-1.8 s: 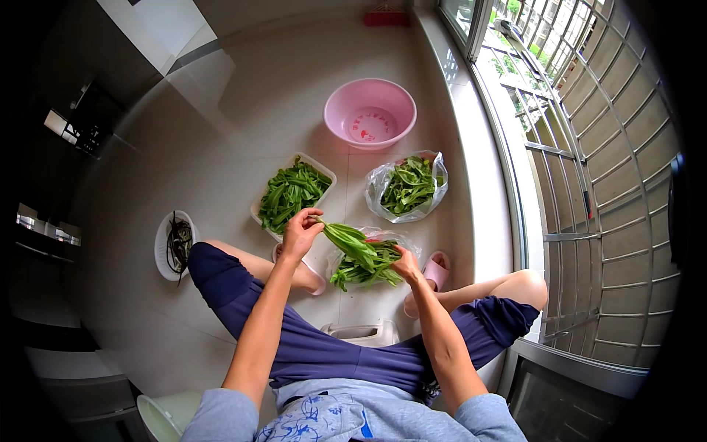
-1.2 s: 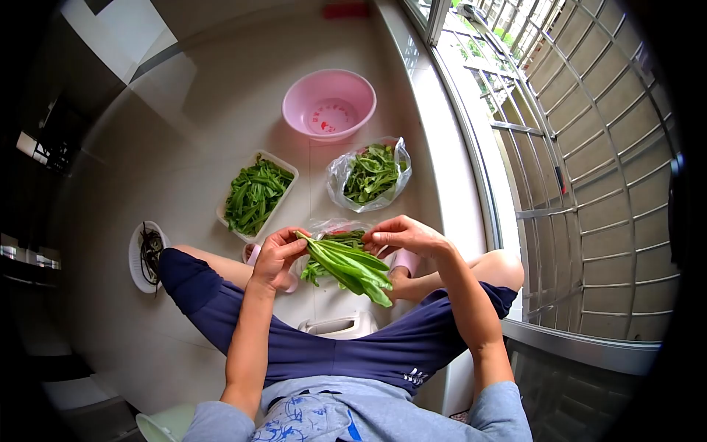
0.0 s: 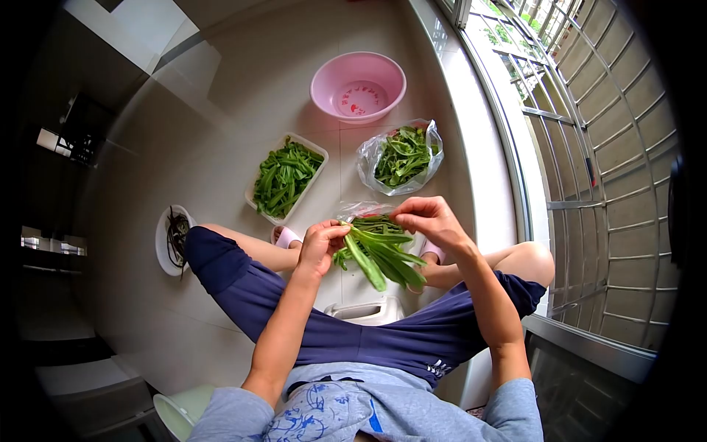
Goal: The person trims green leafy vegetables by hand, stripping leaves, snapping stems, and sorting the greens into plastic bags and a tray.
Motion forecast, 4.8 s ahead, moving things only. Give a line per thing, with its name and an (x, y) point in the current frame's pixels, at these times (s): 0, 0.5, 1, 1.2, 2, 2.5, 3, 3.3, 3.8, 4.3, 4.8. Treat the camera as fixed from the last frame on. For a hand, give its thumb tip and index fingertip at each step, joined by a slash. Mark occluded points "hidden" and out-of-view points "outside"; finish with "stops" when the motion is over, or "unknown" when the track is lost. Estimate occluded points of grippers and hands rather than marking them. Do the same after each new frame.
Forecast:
large leafy green stalk: (376, 252) (381, 255) (393, 247) (388, 256) (394, 275) (377, 272) (391, 266) (386, 270) (392, 262) (389, 261) (392, 265)
left hand: (346, 228)/(349, 227) (369, 226)/(365, 227) (364, 223)/(363, 225) (354, 223)/(351, 226) (373, 229)/(374, 230) (350, 221)/(355, 224) (369, 230)/(370, 227) (366, 234)/(370, 230) (368, 228)/(369, 224) (363, 223)/(365, 221) (369, 228)/(367, 230)
right hand: (397, 221)/(391, 219) (374, 239)/(377, 234) (401, 206)/(399, 210) (418, 192)/(415, 200) (383, 232)/(383, 239) (384, 226)/(380, 234) (379, 236)/(383, 238) (382, 238)/(383, 243) (382, 229)/(384, 235) (398, 208)/(394, 217) (379, 244)/(379, 235)

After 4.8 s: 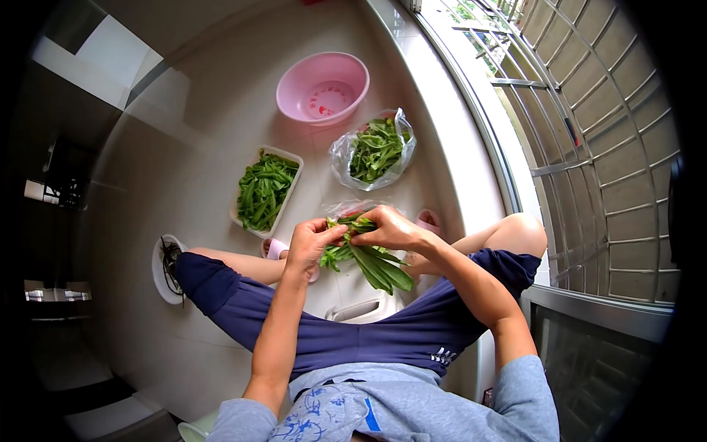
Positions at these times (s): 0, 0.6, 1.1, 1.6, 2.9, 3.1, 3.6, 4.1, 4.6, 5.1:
large leafy green stalk: (373, 261) (376, 267) (384, 249) (377, 263) (366, 264) (361, 263) (360, 261) (365, 265) (367, 257) (377, 259)
left hand: (344, 228)/(343, 229) (340, 230)/(343, 231) (335, 225)/(339, 225) (340, 225)/(346, 229) (334, 226)/(335, 232) (339, 226)/(341, 230) (342, 230)/(343, 229) (339, 235)/(344, 234) (332, 237)/(335, 232) (339, 236)/(341, 229)
right hand: (356, 241)/(355, 232) (352, 243)/(352, 242) (352, 233)/(349, 235) (354, 237)/(352, 239) (348, 248)/(352, 244) (350, 251)/(353, 242) (351, 238)/(353, 244) (349, 238)/(351, 246) (351, 228)/(351, 238) (352, 239)/(352, 242)

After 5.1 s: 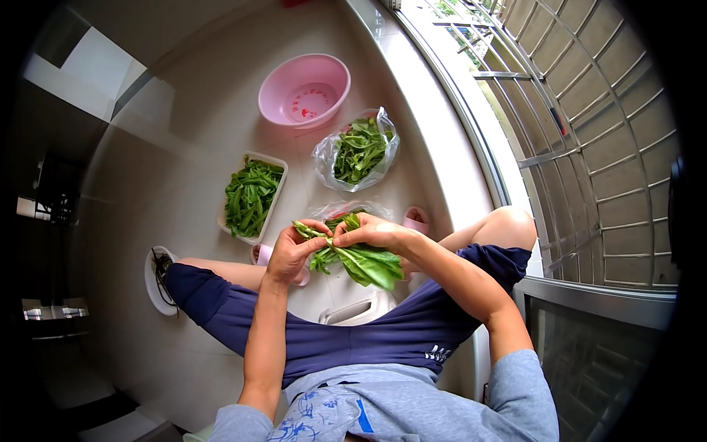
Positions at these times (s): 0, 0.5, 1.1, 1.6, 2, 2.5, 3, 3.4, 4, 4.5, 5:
large leafy green stalk: (362, 261) (364, 257) (352, 243) (357, 257) (356, 258) (356, 249) (365, 242) (408, 178) (337, 218) hidden hidden
left hand: (323, 239)/(325, 233) (323, 243)/(320, 236) (313, 229)/(314, 225) (325, 238)/(325, 235) (329, 243)/(328, 238) (320, 230)/(319, 224) (328, 220)/(328, 217) (338, 161)/(343, 167) (212, 171)/(217, 170) (172, 165)/(180, 163) (231, 169)/(235, 164)
right hand: (336, 243)/(336, 245) (337, 240)/(339, 246) (343, 210)/(341, 218) (338, 254)/(340, 251) (338, 245)/(339, 252) (336, 231)/(337, 235) (348, 213)/(344, 217) (412, 145)/(404, 149) (328, 194)/(325, 192) (274, 185)/(274, 186) (399, 241)/(395, 237)

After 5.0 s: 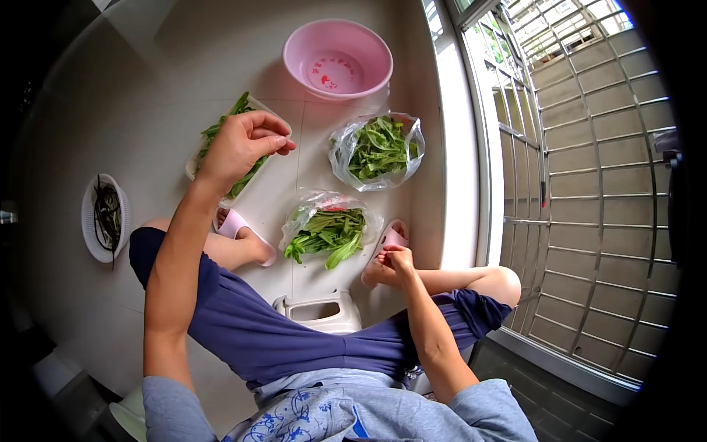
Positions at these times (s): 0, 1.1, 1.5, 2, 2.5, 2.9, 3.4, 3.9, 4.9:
left hand: (282, 138)/(287, 132) (280, 142)/(280, 142) (287, 148)/(288, 147) (275, 158)/(275, 152) (276, 168)/(276, 162) (278, 170)/(278, 165) (283, 170)/(282, 159) (268, 163)/(267, 153) (265, 173)/(260, 165)
right hand: (384, 252)/(381, 247) (372, 244)/(371, 248) (399, 157)/(397, 145) (369, 253)/(367, 252) (363, 254)/(367, 257) (362, 253)/(367, 255) (393, 148)/(390, 148) (368, 154)/(377, 152) (342, 226)/(341, 227)

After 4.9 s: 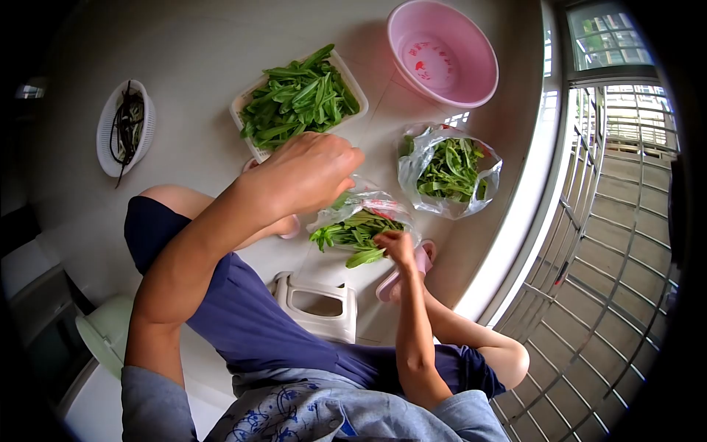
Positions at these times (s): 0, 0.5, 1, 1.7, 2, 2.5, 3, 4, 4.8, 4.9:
small leafy green sprig: hidden hidden (376, 252) (382, 258) (417, 283) (412, 320) (408, 216) (393, 333) (417, 334) (413, 336)
left hand: (346, 182)/(342, 167) (368, 194)/(373, 170) (359, 205)/(382, 165) (353, 199)/(364, 176) (388, 277)/(420, 234) (418, 303)/(430, 296) (407, 168)/(413, 158) (404, 305)/(405, 296) (424, 299)/(428, 300) (423, 303)/(426, 303)
right hand: (382, 235)/(380, 234) (477, 176)/(476, 171) (398, 238)/(403, 244) (388, 260)/(388, 262) (422, 288)/(418, 284) (430, 317)/(418, 311) (386, 293)/(373, 287) (482, 333)/(480, 318) (442, 324)/(433, 328) (439, 322)/(428, 324)

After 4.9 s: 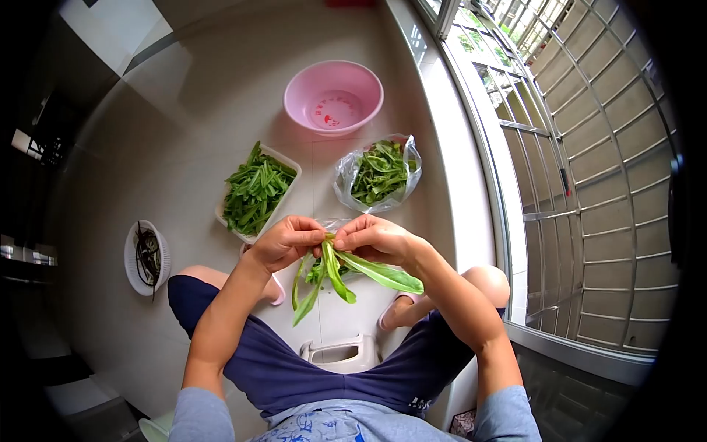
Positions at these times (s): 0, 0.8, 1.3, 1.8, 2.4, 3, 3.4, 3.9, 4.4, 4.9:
small leafy green sprig: (333, 265) (328, 255) (326, 262) (326, 252) (313, 232) (317, 231) (305, 222) (308, 231) (308, 232) (268, 203)
left hand: (318, 233)/(325, 235) (314, 221)/(319, 222) (318, 229)/(326, 231) (317, 221)/(328, 224) (307, 204)/(317, 207) (309, 207)/(310, 205) (288, 199)/(294, 199) (290, 202)/(302, 202) (300, 208)/(305, 212) (250, 190)/(256, 190)
right hand: (339, 241)/(335, 249) (341, 220)/(348, 227) (337, 243)/(340, 248) (332, 243)/(334, 247) (352, 204)/(348, 208) (328, 234)/(328, 242) (359, 194)/(355, 203) (334, 221)/(328, 231) (318, 249)/(329, 255) (324, 228)/(326, 231)

